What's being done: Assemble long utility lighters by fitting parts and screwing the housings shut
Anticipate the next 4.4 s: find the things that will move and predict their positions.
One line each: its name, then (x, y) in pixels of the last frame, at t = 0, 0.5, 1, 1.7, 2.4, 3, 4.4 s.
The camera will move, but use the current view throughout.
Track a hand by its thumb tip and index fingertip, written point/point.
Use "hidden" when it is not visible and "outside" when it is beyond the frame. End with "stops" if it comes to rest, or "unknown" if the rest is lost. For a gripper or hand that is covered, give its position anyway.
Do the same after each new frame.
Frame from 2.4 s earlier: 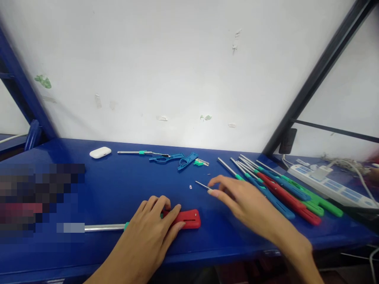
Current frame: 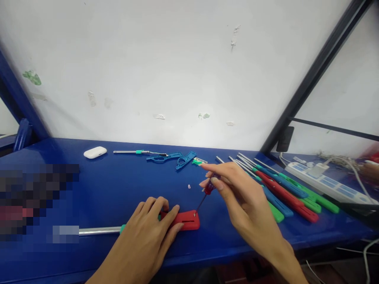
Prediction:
small screwdriver with purple and red handle: (205, 195) (204, 195) (202, 196) (200, 205) (200, 198) (202, 201) (201, 205)
right hand: (215, 180)/(198, 166) (216, 182)/(199, 167) (213, 183)/(195, 170) (212, 203)/(186, 194) (202, 191)/(190, 180) (205, 188)/(195, 181) (206, 194)/(186, 189)

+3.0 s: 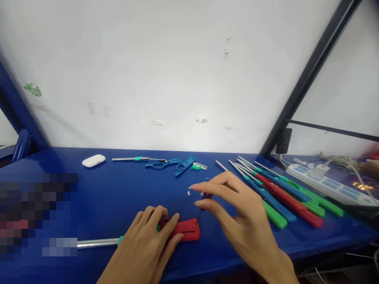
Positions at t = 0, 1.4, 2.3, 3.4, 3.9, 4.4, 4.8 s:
red utility lighter: (175, 231) (175, 231) (176, 231) (175, 231) (175, 231) (177, 234) (183, 236)
small screwdriver with purple and red handle: (201, 210) (199, 214) (203, 208) (201, 212) (200, 213) (226, 186) (206, 190)
left hand: (173, 232)/(182, 218) (174, 234)/(181, 216) (176, 234)/(182, 217) (174, 233)/(181, 219) (174, 233)/(181, 218) (174, 238)/(183, 222) (167, 237)/(189, 219)
right hand: (204, 196)/(193, 189) (204, 202)/(184, 199) (207, 200)/(189, 187) (211, 201)/(187, 196) (205, 206)/(184, 201) (224, 183)/(233, 186) (207, 203)/(202, 198)

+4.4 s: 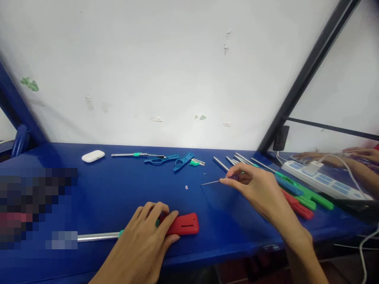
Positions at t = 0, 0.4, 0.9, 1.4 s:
red utility lighter: (175, 225) (180, 226) (258, 171) (257, 188)
small screwdriver with purple and red handle: (223, 181) (203, 184) (209, 188) (209, 188)
left hand: (172, 229)/(181, 214) (165, 227)/(186, 210) (177, 214)/(185, 198) (174, 215)/(178, 199)
right hand: (220, 178)/(229, 180) (203, 196)/(198, 191) (265, 179)/(263, 190) (271, 183)/(271, 186)

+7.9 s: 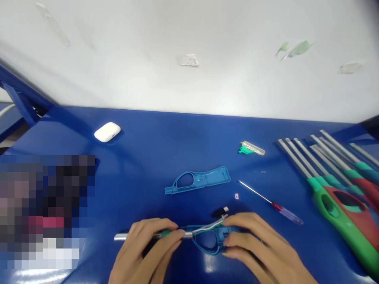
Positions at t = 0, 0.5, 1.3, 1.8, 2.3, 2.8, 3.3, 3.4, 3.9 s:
left hand: (168, 239)/(182, 230) (165, 240)/(185, 230) (176, 226)/(182, 225) (180, 223)/(182, 229) stops
right hand: (240, 256)/(221, 251) (237, 253)/(221, 248) (241, 262)/(225, 250) (237, 246)/(223, 254) (236, 233)/(223, 216) (226, 221)/(224, 225) (228, 230)/(226, 237) (229, 230)/(226, 237) (229, 233)/(228, 235)

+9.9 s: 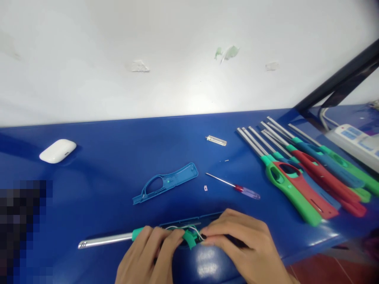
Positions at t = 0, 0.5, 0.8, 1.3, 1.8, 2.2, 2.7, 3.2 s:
blue lighter housing half: (200, 220) (200, 220) (200, 220) (200, 222) (195, 226) (191, 230) (186, 233) (185, 234)
green plastic trigger: (190, 237) (190, 239) (189, 235) (186, 231) stops
right hand: (204, 235)/(201, 240) (201, 242)/(202, 244) (202, 236)/(203, 242) (202, 233)/(201, 236) (196, 241)/(194, 226) (191, 239)/(185, 228) stops

